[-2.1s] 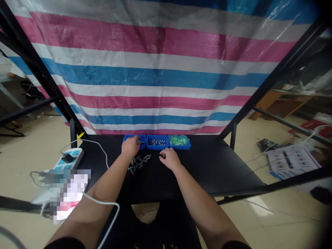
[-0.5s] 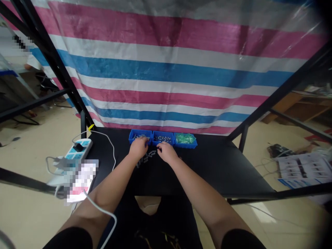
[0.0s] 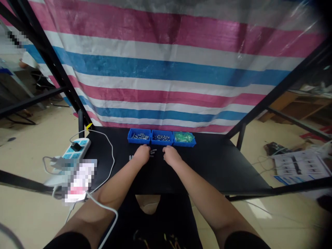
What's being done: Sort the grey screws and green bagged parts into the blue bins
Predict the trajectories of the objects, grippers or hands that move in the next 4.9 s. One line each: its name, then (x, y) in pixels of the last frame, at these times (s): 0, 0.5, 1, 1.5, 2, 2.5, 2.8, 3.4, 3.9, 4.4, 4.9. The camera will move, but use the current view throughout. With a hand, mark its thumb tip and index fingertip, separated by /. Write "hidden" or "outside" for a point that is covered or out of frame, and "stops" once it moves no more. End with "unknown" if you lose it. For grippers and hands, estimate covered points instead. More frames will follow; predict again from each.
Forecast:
left hand: (149, 151)/(150, 152) (144, 150)/(145, 149) (144, 136)/(143, 135) (156, 150)/(158, 149) (152, 140)/(152, 139) (142, 150)/(147, 148) (143, 153)/(147, 153) (143, 135)/(144, 132) (137, 152)/(144, 151) (138, 155)/(140, 154) (143, 140)/(143, 140)
right hand: (166, 155)/(163, 153) (168, 154)/(164, 153) (164, 144)/(161, 143) (163, 157)/(163, 157) (161, 145)/(159, 146) (170, 151)/(168, 149) (167, 150)/(167, 151) (166, 136)/(166, 136) (165, 149)/(164, 148) (162, 143)/(160, 144) (167, 146)/(166, 146)

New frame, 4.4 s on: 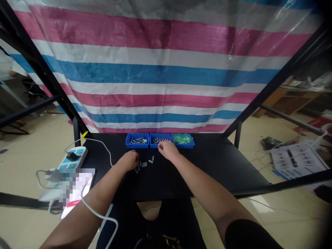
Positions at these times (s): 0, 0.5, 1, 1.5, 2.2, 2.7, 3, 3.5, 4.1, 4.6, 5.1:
left hand: (137, 161)/(139, 160) (141, 145)/(141, 145) (134, 161)/(140, 156) (127, 161)/(130, 158) (136, 154)/(137, 152) (140, 143)/(141, 139) (133, 164)/(136, 160) (132, 162)/(134, 160) (138, 161)/(139, 156) (138, 162)/(137, 161) (141, 139)/(142, 138)
right hand: (160, 147)/(158, 149) (166, 149)/(164, 150) (162, 150)/(161, 150) (166, 147)/(164, 144) (167, 152)/(167, 153) (167, 149)/(168, 149) (167, 152)/(165, 150) (163, 142)/(161, 140) (168, 163)/(166, 162) (162, 144)/(162, 139) (165, 150)/(167, 152)

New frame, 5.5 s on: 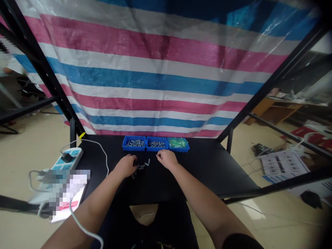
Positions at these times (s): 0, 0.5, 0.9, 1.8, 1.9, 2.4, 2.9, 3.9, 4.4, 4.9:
left hand: (136, 165)/(137, 160) (136, 163)/(136, 160) (136, 143)/(136, 139) (132, 153)/(133, 152) (134, 145)/(135, 142) (134, 177)/(133, 169) (128, 172)/(130, 168) (133, 170)/(133, 167) (133, 169)/(132, 169) (131, 176)/(134, 171)
right hand: (157, 155)/(158, 156) (166, 149)/(165, 150) (170, 162)/(167, 158) (167, 154)/(166, 154) (170, 157)/(168, 156) (165, 166)/(165, 166) (163, 147)/(162, 148) (172, 161)/(170, 161) (172, 162)/(172, 161) (171, 162)/(169, 160)

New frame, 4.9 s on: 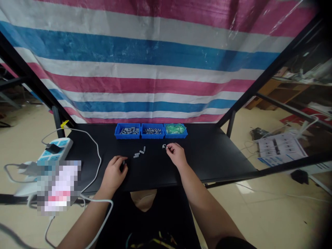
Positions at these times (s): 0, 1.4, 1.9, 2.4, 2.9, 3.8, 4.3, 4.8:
left hand: (125, 164)/(127, 159) (134, 158)/(136, 156) (131, 136)/(131, 137) (138, 154)/(139, 151) (133, 143)/(134, 142) (132, 131)/(133, 126) (141, 154)/(141, 154) (136, 140)/(135, 139)
right hand: (167, 149)/(166, 147) (163, 151)/(162, 151) (160, 137)/(159, 136) (159, 149)/(159, 149) (155, 142)/(154, 143) (154, 131)/(153, 128) (161, 146)/(161, 146) (156, 136)/(156, 136)

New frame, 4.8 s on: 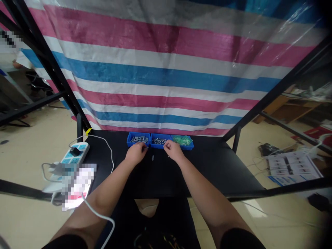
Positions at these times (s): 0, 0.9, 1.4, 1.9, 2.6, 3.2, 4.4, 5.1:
blue plastic bin for grey parts: (139, 139) (139, 139) (139, 139) (139, 140) (137, 149) (140, 152) (142, 153) (149, 154)
pile of grey screws: (140, 139) (140, 139) (139, 140) (139, 140) (138, 150) (141, 153) (143, 155) (150, 159)
left hand: (146, 149)/(146, 148) (152, 157)/(153, 156) (148, 146)/(146, 139) (148, 150)/(150, 144) (142, 158)/(145, 153) (134, 156)/(128, 149) (138, 164)/(130, 155) (145, 168)/(141, 162)
right hand: (165, 146)/(164, 147) (165, 157)/(164, 158) (160, 148)/(159, 142) (156, 152)/(158, 144) (159, 152)/(159, 143) (151, 164)/(149, 155) (151, 164)/(152, 155) (146, 172)/(159, 151)

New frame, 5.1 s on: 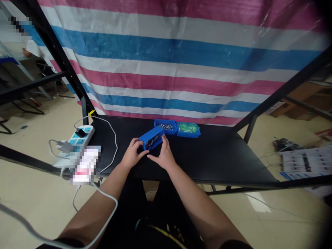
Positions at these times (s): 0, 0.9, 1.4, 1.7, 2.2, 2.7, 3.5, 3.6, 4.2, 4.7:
blue plastic bin for grey parts: (152, 138) (155, 138) (154, 138) (155, 138) (155, 140) (157, 143) (147, 134) (145, 133) (130, 132) (127, 126)
pile of grey screws: (153, 142) (154, 153) (154, 152) (154, 151) (154, 154) (155, 156) (154, 149) stops
left hand: (147, 151)/(144, 146) (150, 153)/(147, 137) (148, 152)/(145, 136) (148, 152)/(147, 138) (147, 152)/(147, 141) (147, 152)/(147, 143) (147, 149)/(136, 139) (145, 147)/(133, 138) (127, 137)/(118, 136) (126, 135)/(115, 126)
right hand: (149, 156)/(163, 135) (148, 156)/(157, 138) (151, 154)/(159, 138) (151, 154)/(158, 139) (150, 155)/(156, 140) (149, 156)/(153, 143) (148, 155)/(153, 143) (148, 154)/(152, 144) (149, 154)/(153, 144) (149, 155)/(155, 143)

